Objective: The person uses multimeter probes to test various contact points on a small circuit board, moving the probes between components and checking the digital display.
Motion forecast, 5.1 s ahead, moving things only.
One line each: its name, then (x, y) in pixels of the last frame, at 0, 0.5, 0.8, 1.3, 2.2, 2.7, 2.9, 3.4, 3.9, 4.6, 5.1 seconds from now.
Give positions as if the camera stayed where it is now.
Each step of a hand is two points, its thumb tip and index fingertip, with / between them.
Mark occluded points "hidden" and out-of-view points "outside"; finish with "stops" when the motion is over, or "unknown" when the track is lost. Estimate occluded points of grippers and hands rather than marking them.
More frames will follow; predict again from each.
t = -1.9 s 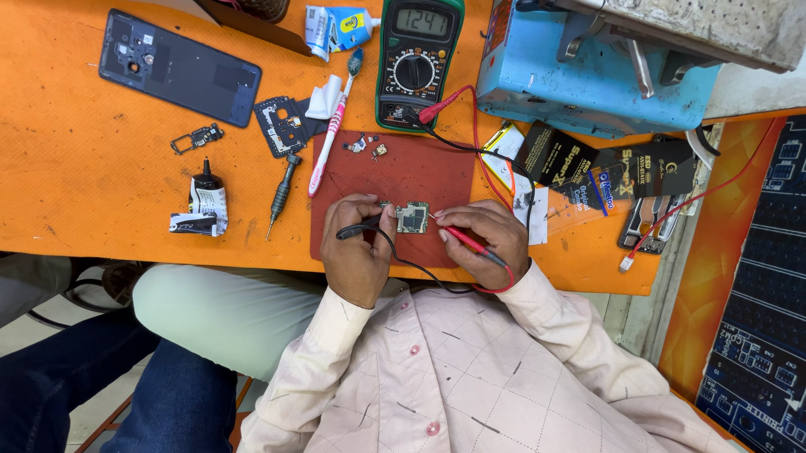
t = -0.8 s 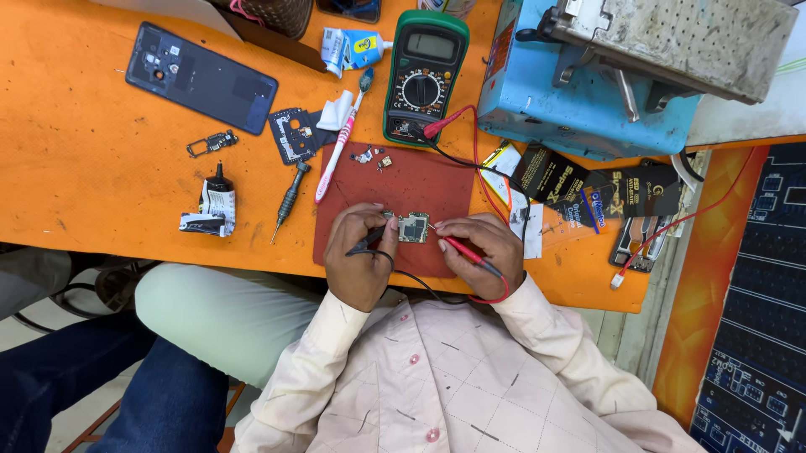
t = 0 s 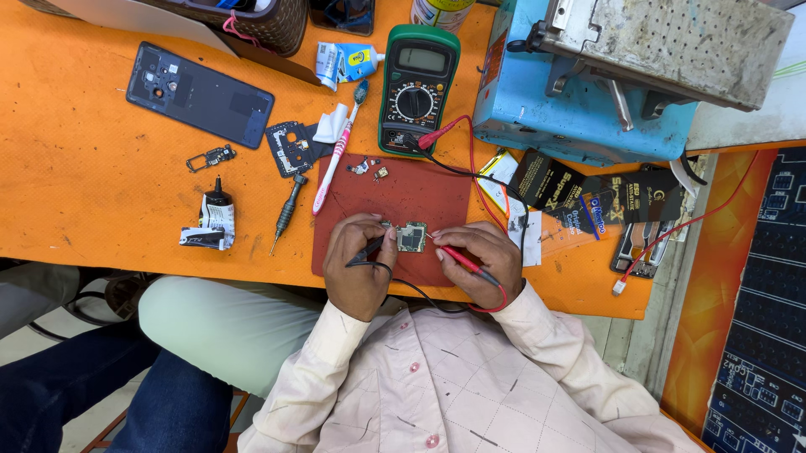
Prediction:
black multimeter probe: (368, 250) (371, 252) (371, 254) (370, 254) (369, 256) (371, 253) (371, 253) (366, 262) (371, 262) (376, 265) (376, 266)

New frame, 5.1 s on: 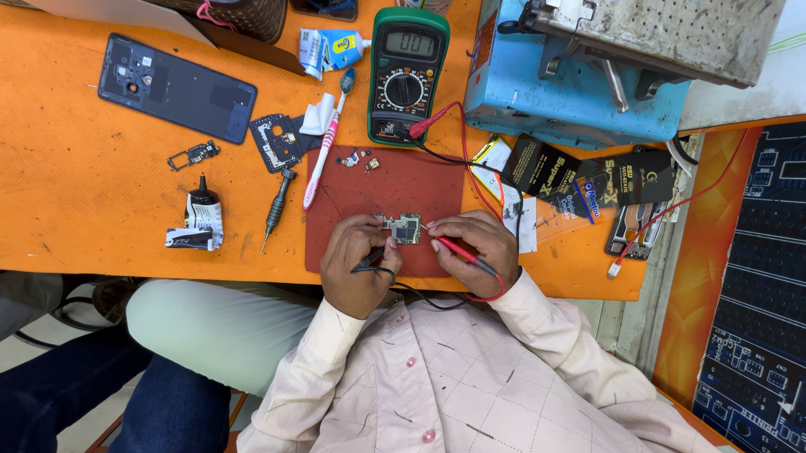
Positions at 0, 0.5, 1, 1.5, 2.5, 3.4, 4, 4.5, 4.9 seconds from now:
black multimeter probe: (369, 259) (364, 258) (365, 259) (367, 260) (373, 256) (360, 268) (406, 249) (453, 217) (436, 204)
red multimeter probe: (462, 253) (460, 252) (460, 252) (460, 253) (461, 252) (459, 250) (467, 257) (492, 245) (467, 229)
left hand: (391, 239)/(380, 242) (388, 239)/(378, 245) (389, 239)/(377, 245) (389, 241)/(378, 247) (395, 237)/(383, 227) (387, 250)/(378, 236) (417, 262)/(426, 226) (463, 239)/(462, 213) (445, 216)/(444, 199)
right hand: (435, 244)/(436, 232) (435, 244)/(435, 232) (436, 244)/(434, 232) (436, 244)/(434, 232) (436, 244)/(435, 231) (436, 242)/(436, 230) (444, 247)/(457, 231) (481, 257)/(488, 220) (515, 243)/(503, 220)

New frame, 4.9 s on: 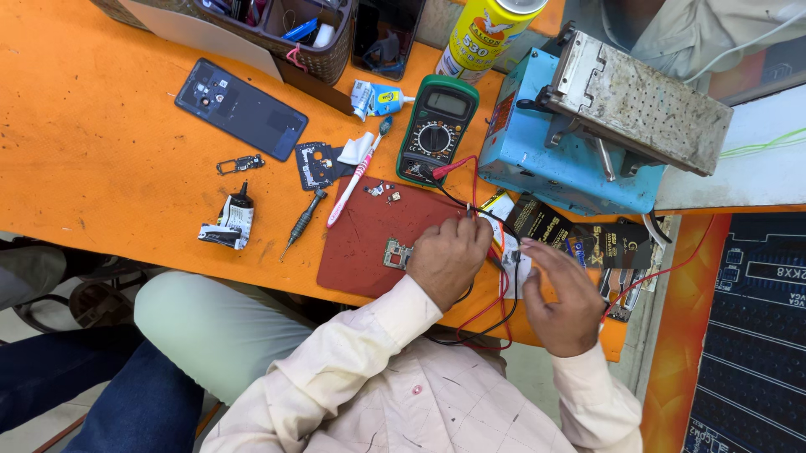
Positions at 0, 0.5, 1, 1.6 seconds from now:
black multimeter probe: (469, 226) (457, 264) (458, 251) (478, 239)
red multimeter probe: (491, 254) (483, 234) stops
pink and white toothbrush: (360, 171) (374, 166) (360, 161) (343, 196)
left hand: (470, 242)/(472, 226) (361, 196)/(349, 176) (359, 187)/(351, 164) (326, 223)/(328, 203)
right hand: (535, 270)/(528, 246) (497, 250)/(503, 235) (472, 272)/(474, 252) (484, 263)/(497, 245)

